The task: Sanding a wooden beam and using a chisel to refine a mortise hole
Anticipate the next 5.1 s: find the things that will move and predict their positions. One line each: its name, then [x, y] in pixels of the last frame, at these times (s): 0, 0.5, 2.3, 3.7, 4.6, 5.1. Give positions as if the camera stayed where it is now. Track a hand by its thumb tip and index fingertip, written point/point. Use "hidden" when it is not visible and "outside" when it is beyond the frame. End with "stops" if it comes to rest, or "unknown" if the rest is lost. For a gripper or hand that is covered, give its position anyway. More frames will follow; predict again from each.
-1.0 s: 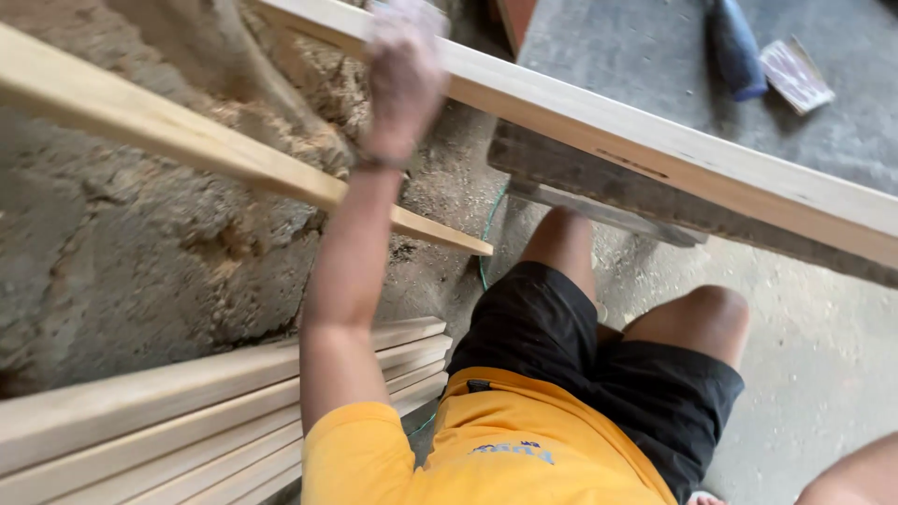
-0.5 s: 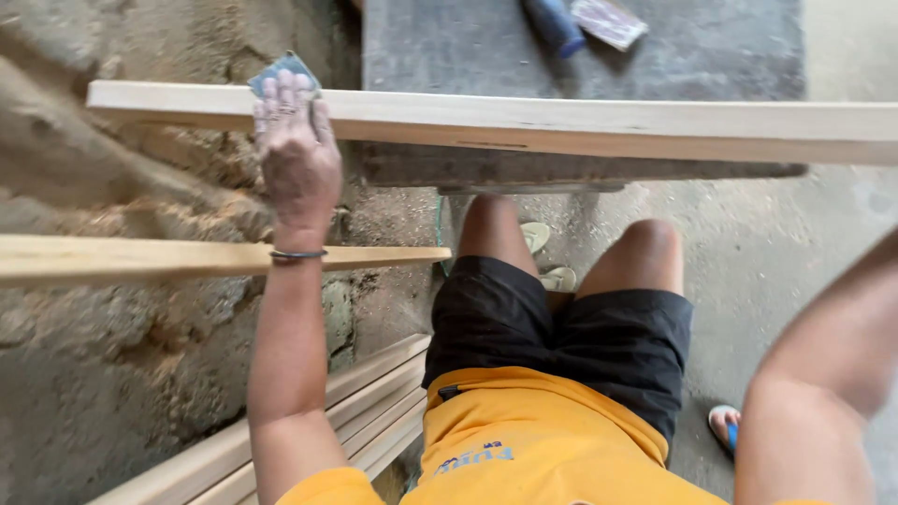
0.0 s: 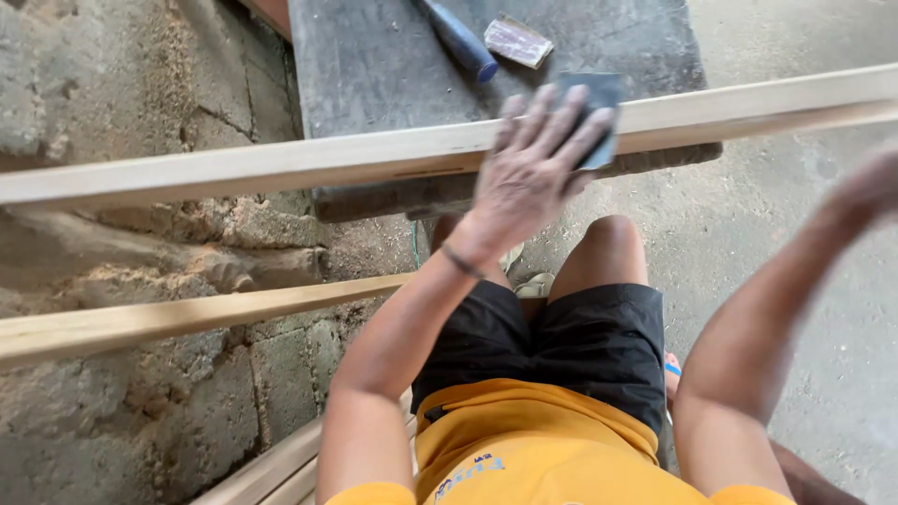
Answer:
long pale wooden beam: [554, 133] [560, 130] [599, 129] [609, 136] [566, 141] [557, 149]
blue-gray sandpaper piece: [586, 119] [601, 117] hidden [733, 132] [803, 112] [462, 137]
left hand: [601, 165]/[609, 111] [442, 173]/[378, 154] [430, 181]/[393, 142] [450, 180]/[400, 136] [383, 189]/[334, 130] [435, 183]/[396, 101]

